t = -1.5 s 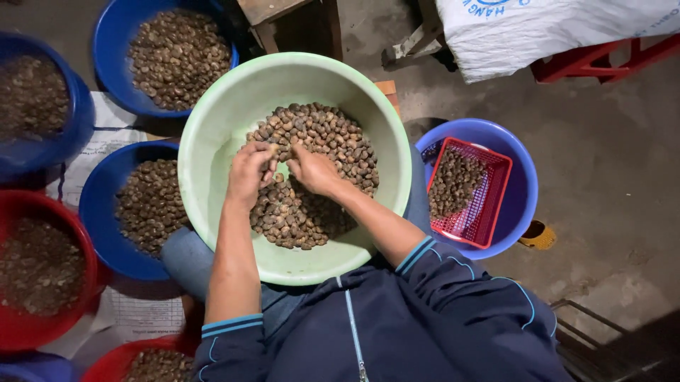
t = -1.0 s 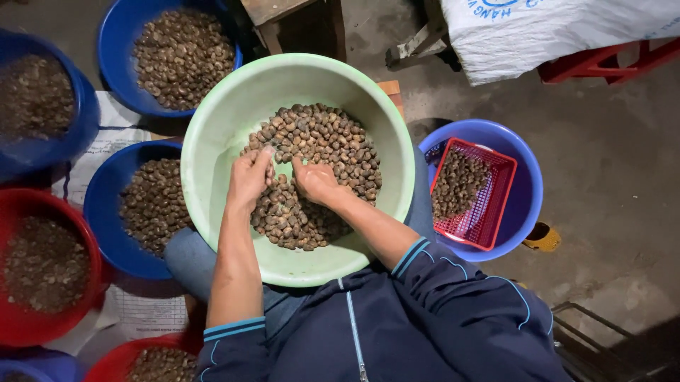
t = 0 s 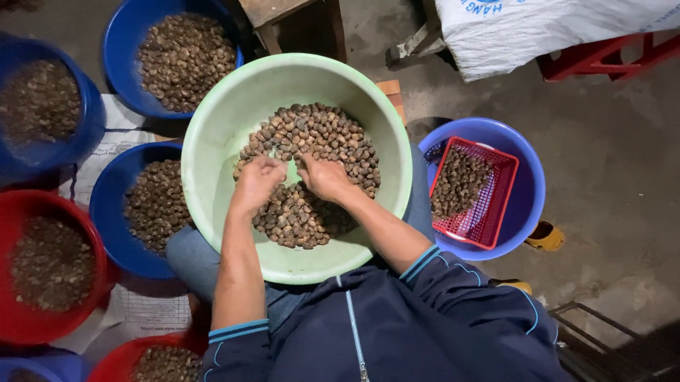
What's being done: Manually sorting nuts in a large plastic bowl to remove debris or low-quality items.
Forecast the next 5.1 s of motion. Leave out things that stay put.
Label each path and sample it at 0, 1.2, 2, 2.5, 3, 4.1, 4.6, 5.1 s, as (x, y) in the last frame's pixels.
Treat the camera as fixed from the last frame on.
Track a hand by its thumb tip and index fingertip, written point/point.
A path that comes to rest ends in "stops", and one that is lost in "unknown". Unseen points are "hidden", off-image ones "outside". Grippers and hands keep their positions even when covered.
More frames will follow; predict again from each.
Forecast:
handful of brown nuts: hidden (311, 171) hidden hidden (301, 177) (444, 138) (470, 192) hidden
left hand: (285, 169)/(280, 170) (291, 186)/(287, 184) (293, 192)/(281, 177) (292, 190)/(284, 179) (282, 156)/(282, 162) (277, 173)/(268, 164) (290, 176)/(284, 171) (291, 180)/(288, 174)
right hand: (301, 173)/(307, 170) (298, 150)/(293, 152) (314, 179)/(311, 174) (309, 180)/(310, 175) (290, 158)/(289, 164) (452, 122)/(444, 118) (476, 165)/(474, 173) (371, 135)/(368, 123)

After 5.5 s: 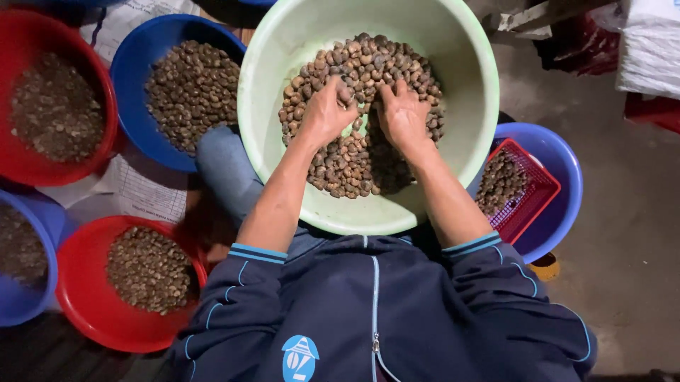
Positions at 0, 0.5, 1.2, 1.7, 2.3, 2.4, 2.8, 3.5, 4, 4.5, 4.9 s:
left hand: (350, 106)/(343, 98) (352, 88)/(348, 104) (349, 127)/(350, 116) (335, 86)/(342, 76) (349, 113)/(351, 107) (348, 113)/(349, 106) (352, 104)/(346, 95) (338, 72)/(340, 75) (342, 95)/(332, 94) (344, 111)/(335, 101) (344, 112)/(333, 97)
right hand: (385, 108)/(386, 90) (402, 84)/(402, 87) (372, 116)/(381, 107) (375, 100)/(376, 102) (388, 90)/(392, 101) (375, 104)/(387, 104) (365, 119)/(379, 111) (370, 104)/(377, 100) (359, 114)/(369, 111) (359, 119)/(373, 111) (361, 116)/(375, 113)

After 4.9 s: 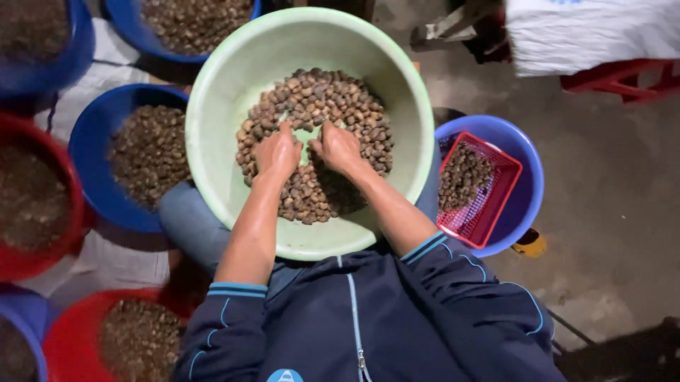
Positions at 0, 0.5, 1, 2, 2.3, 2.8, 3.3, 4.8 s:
handful of brown nuts: hidden (330, 146) (327, 147) hidden hidden hidden hidden (316, 161)
left hand: (297, 143)/(284, 131) (292, 132)/(284, 131) (295, 122)/(294, 122) (290, 144)/(271, 129) (290, 144)/(274, 133) (284, 127)/(279, 128) (284, 124)/(285, 114) (295, 140)/(275, 144)
right hand: (313, 143)/(326, 138) (317, 117)/(318, 122) (317, 118)/(317, 129) (308, 157)/(320, 151) (311, 163)/(320, 154) (303, 158)/(313, 162) (297, 149)/(307, 160) (303, 136)/(301, 151)

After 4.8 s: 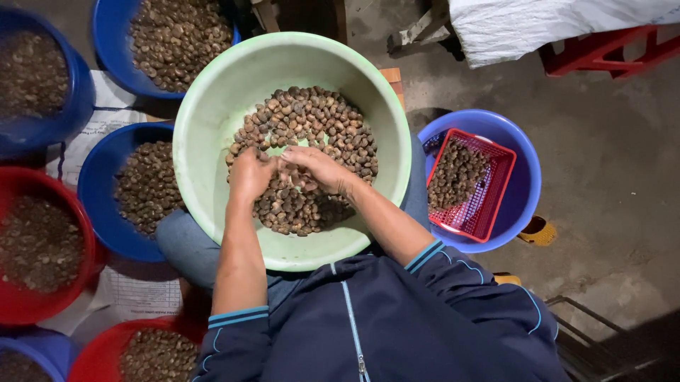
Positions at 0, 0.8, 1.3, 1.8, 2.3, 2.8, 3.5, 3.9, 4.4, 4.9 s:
handful of brown nuts: (301, 174) hidden hidden (292, 164) (287, 159) (370, 142) (487, 189) hidden hidden hidden
left hand: (281, 155)/(263, 161) (263, 138)/(265, 156) (261, 145)/(269, 165) (274, 144)/(276, 159) (271, 137)/(285, 135) (260, 157)/(252, 150) (267, 158)/(257, 157) (263, 156)/(253, 147) (254, 157)/(246, 152) (258, 157)/(252, 150)
right hand: (285, 152)/(285, 167) (300, 185)/(294, 179) (289, 181)/(295, 179) (286, 161)/(287, 153) (289, 125)/(274, 144) (373, 109)/(365, 120) (482, 165)/(489, 165) (404, 93)/(423, 55) (286, 141)/(281, 105) (317, 156)/(313, 119)

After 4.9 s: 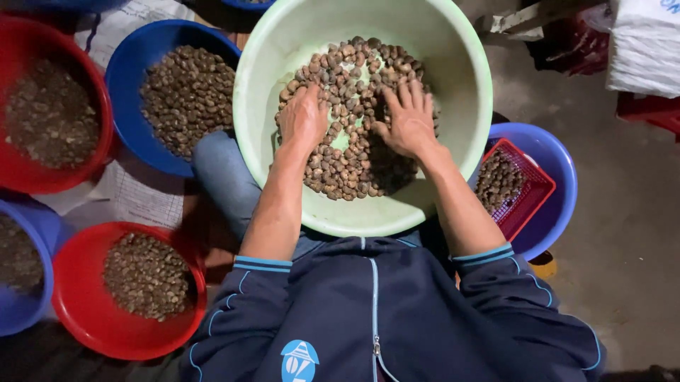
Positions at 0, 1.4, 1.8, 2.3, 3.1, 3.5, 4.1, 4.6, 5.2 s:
handful of brown nuts: hidden hidden hidden hidden (428, 87) (420, 90) (409, 95) (400, 99) (389, 101)
left hand: (322, 105)/(317, 96) (331, 119)/(330, 100) (340, 113)/(337, 96) (328, 76)/(340, 81) (342, 111)/(326, 107) (337, 118)/(326, 106) (321, 84)/(318, 80) (326, 98)/(325, 92) (325, 109)/(318, 103)
right hand: (380, 123)/(388, 83) (364, 108)/(361, 102) (371, 95)/(372, 87) (363, 104)/(369, 106) (436, 54)/(426, 62) (359, 116)/(361, 110) (352, 121)/(348, 105) (405, 79)/(391, 75) (352, 101)/(363, 101)

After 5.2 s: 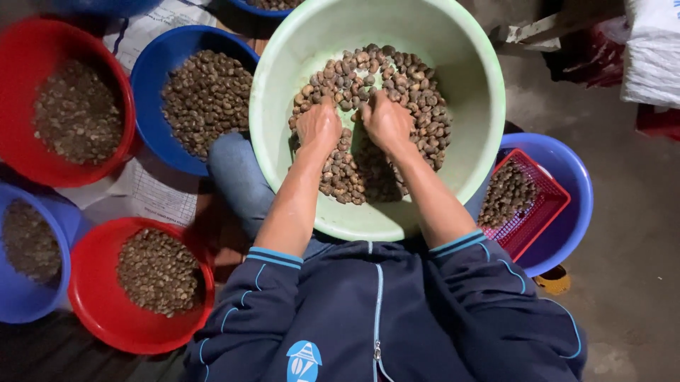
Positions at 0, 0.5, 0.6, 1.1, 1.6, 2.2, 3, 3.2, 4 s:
handful of brown nuts: (398, 108) (390, 109) (389, 109) (408, 96) hidden hidden hidden hidden hidden
left hand: (335, 114)/(328, 108) (340, 93)/(334, 95) (341, 86)/(346, 96) (359, 105)/(366, 104) (357, 123)/(353, 116) (352, 127)/(351, 117) (342, 82)/(343, 109) (353, 101)/(350, 99) (350, 105)/(344, 106)
right hand: (361, 108)/(372, 107) (370, 96)/(372, 100) (383, 82)/(380, 93) (415, 56)/(405, 80) (391, 82)/(394, 77) (374, 116)/(378, 115) (371, 116)/(377, 113) (381, 93)/(382, 91) (362, 101)/(369, 98)

